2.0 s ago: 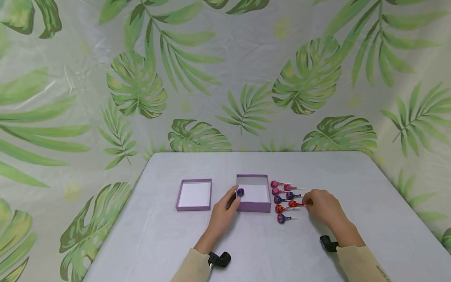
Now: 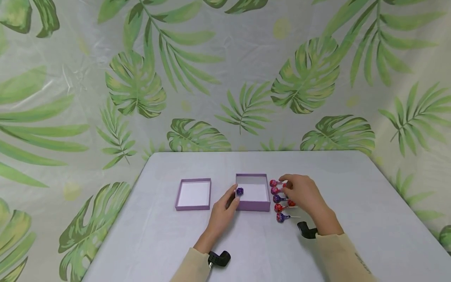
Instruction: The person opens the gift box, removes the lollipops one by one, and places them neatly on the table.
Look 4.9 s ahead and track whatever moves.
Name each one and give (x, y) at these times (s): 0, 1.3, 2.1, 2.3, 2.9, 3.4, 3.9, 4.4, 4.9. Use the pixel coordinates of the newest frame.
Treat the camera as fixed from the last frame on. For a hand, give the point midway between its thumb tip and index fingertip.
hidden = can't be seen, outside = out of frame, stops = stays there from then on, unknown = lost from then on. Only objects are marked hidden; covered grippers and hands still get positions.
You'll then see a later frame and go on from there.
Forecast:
right hand: (282, 184) (258, 184) (248, 186) (246, 188) stops

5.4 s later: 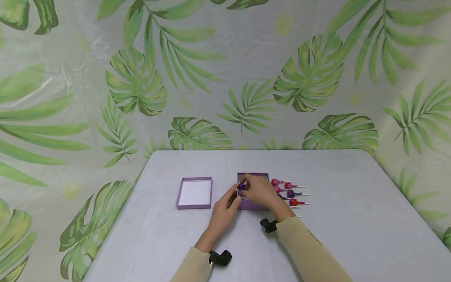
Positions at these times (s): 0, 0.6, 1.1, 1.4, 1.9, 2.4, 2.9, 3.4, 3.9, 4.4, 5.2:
purple lollipop: (241, 186) (242, 185) (246, 178) (247, 173) (250, 171) (260, 172) (269, 175) (277, 182) (287, 190) (293, 197) (299, 209)
right hand: (243, 187) (244, 185) (248, 178) (249, 173) (252, 170) (262, 173) (272, 176) (282, 181) (291, 190) (298, 197) (302, 207)

